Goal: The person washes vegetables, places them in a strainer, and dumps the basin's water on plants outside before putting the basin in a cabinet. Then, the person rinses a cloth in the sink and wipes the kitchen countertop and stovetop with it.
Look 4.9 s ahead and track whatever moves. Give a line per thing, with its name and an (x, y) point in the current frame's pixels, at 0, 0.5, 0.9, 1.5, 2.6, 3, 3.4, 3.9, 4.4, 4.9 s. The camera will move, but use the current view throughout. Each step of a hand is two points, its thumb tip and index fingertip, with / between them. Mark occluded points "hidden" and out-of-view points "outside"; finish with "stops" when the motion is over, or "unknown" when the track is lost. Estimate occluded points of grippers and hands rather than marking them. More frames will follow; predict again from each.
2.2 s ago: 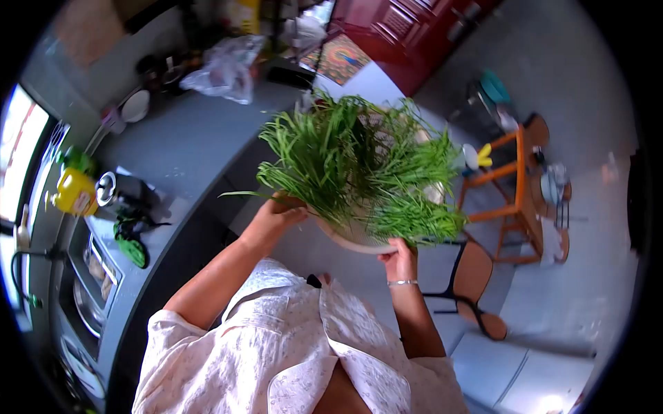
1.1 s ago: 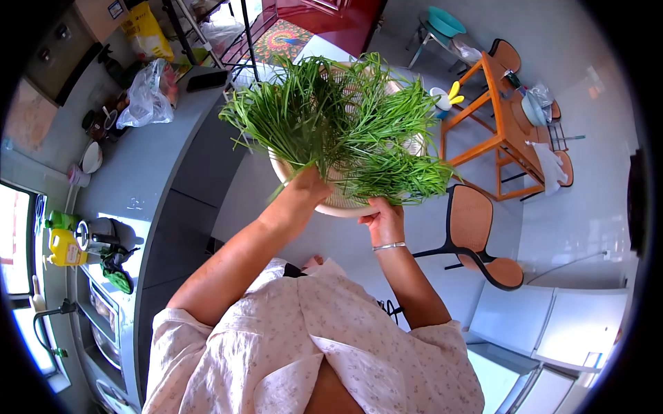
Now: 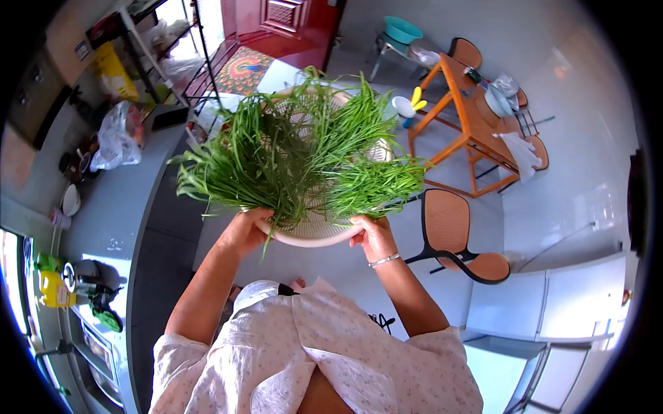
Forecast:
beige plastic strainer: (314, 169) (368, 178) (401, 176) (415, 142) (471, 134) (483, 119) (485, 125) (489, 117) stops
bunch of green chives: (298, 155) (359, 163) (390, 156) (411, 121) (477, 118) (483, 114) (485, 119) (490, 112) stops
left hand: (266, 209)/(272, 204) (316, 209)/(321, 201) (348, 187)/(355, 181) (378, 143)/(381, 142) (447, 127)/(448, 128) (466, 113)/(465, 113) (472, 122)/(471, 123) (484, 114)/(476, 115) (414, 118)/(412, 120) (367, 123)/(364, 124)
right hand: (357, 214)/(356, 214) (421, 241)/(421, 242) (417, 158)/(407, 149) (440, 113)/(438, 113) (506, 120)/(506, 120) (510, 116)/(511, 114) (506, 141)/(507, 141) (499, 139)/(498, 140) (481, 127)/(479, 129) (467, 124)/(464, 125)

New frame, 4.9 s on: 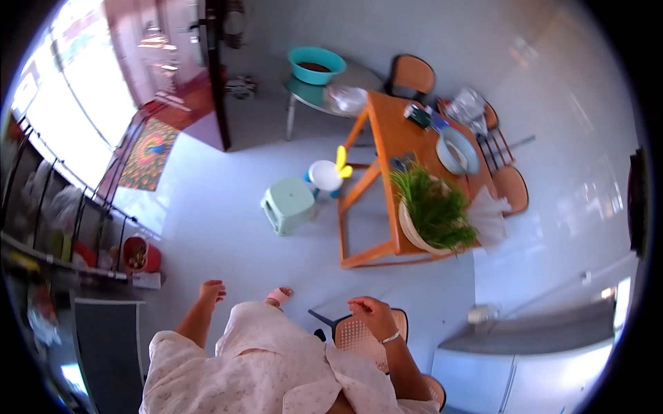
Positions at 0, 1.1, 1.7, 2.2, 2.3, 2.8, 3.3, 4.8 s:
left hand: (222, 283)/(221, 279) outside outside unknown
right hand: (352, 303)/(350, 299) (137, 395)/(138, 392) unknown

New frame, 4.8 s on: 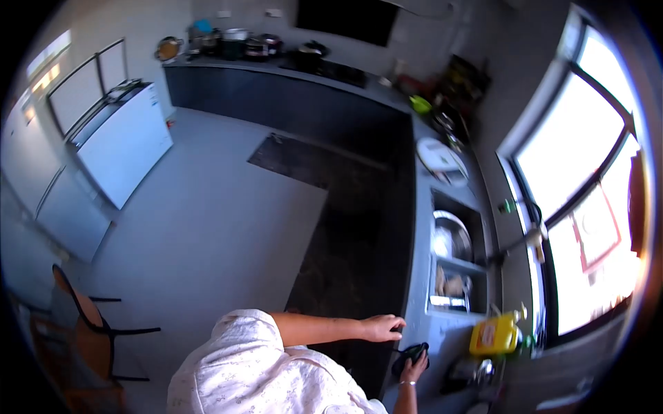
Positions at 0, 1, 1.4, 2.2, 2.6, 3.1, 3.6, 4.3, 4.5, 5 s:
green and black cloth: (410, 359) (434, 334) (436, 358) stops
large stainless steel basin: (451, 243) (451, 243) (451, 243) (446, 245) (432, 260) (427, 264) (440, 248) (449, 235) (444, 251) (357, 337)
left hand: (401, 334)/(406, 323) (357, 235)/(359, 239) (421, 226)/(422, 227) (442, 212)/(439, 205) (439, 216)/(438, 215) (436, 214)/(435, 217) (446, 198)/(448, 199) (460, 184)/(462, 188) (464, 197)/(466, 202) (429, 292)/(428, 300)
right hand: (416, 353)/(425, 345) (452, 316)/(455, 314) (455, 351)/(463, 345) (472, 253)/(475, 254) (456, 283)/(455, 288) (455, 290)/(455, 293) (471, 273)/(470, 277) (481, 265)/(480, 266) (473, 289)/(472, 290) (329, 398)/(330, 400)

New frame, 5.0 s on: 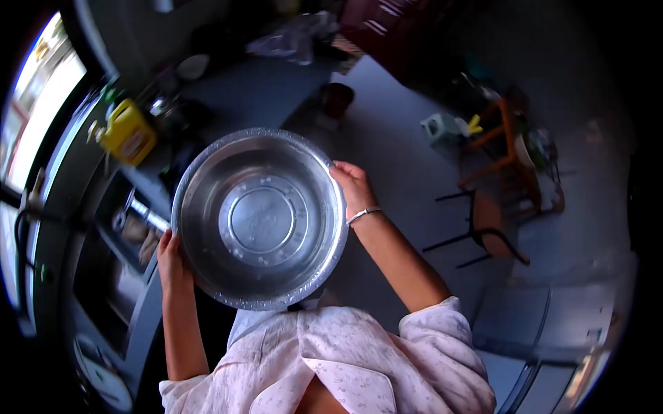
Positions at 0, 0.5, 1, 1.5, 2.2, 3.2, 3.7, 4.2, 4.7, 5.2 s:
large stainless steel basin: (260, 218) (378, 156) (425, 117) (434, 77) (422, 35) outside outside outside outside outside
left hand: (172, 230)/(175, 222) (323, 112)/(325, 111) (392, 69)/(390, 71) (411, 37)/(412, 38) (405, 11)/(405, 11) outside outside outside outside outside
right hand: (328, 165)/(324, 162) (441, 155)/(441, 155) (474, 111)/(472, 112) (463, 69)/(462, 68) (445, 27)/(444, 26) outside outside outside outside outside

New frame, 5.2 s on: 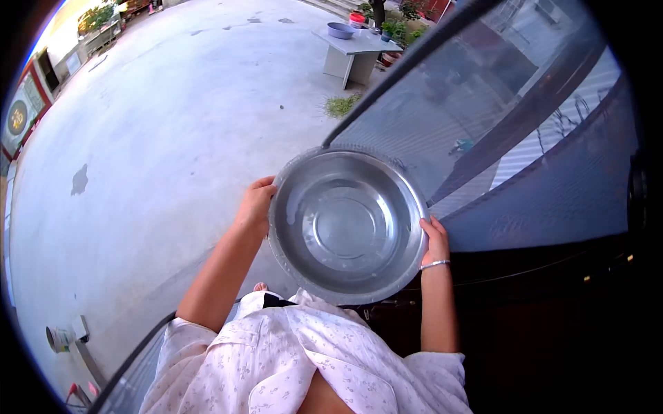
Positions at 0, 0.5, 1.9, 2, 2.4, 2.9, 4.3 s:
large stainless steel basin: (348, 225) (343, 179) (397, 111) (403, 104) (423, 82) (434, 66) (453, 52)
left hand: (278, 185)/(286, 177) (298, 137)/(305, 136) (386, 82)/(391, 86) (391, 76)/(396, 80) (410, 57)/(415, 60) (421, 44)/(423, 47) (438, 41)/(438, 41)
right hand: (422, 218)/(419, 209) (405, 198)/(406, 193) (433, 141)/(433, 143) (438, 130)/(438, 133) (454, 104)/(455, 108) (461, 83)/(461, 86) (467, 58)/(466, 58)

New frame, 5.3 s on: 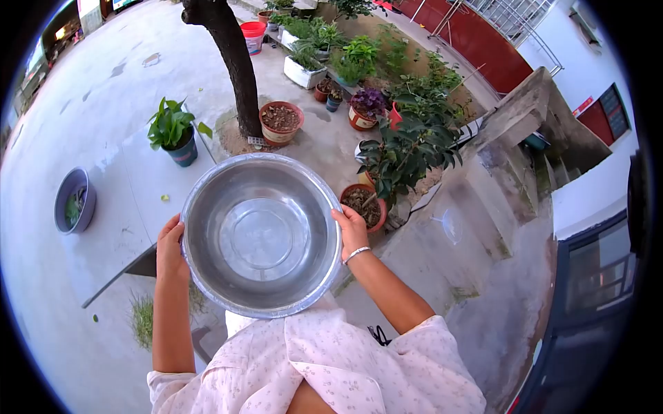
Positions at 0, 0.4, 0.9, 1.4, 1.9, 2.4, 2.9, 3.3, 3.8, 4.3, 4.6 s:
large stainless steel basin: (262, 235) (278, 137) (294, 77) (323, 55) (357, 54) (373, 57) (388, 72) (395, 70) (397, 53) (394, 43) (382, 32)
left hand: (181, 222)/(185, 212) (212, 136)/(214, 132) (246, 70)/(245, 70) (289, 42)/(290, 43) (331, 39)/(331, 41) (358, 41)/(359, 43) (379, 55)/(379, 57) (388, 54)/(387, 55) (386, 40)/(385, 42) (338, 40)/(337, 42) (318, 56)/(318, 58)
right hand: (334, 209)/(330, 204) (326, 117)/(322, 116) (328, 70)/(327, 71) (350, 57)/(349, 58) (381, 59)/(380, 61) (393, 70)/(392, 72) (404, 86)/(403, 88) (410, 83)/(410, 85) (412, 64)/(410, 65) (405, 47)/(406, 47) (391, 32)/(392, 32)

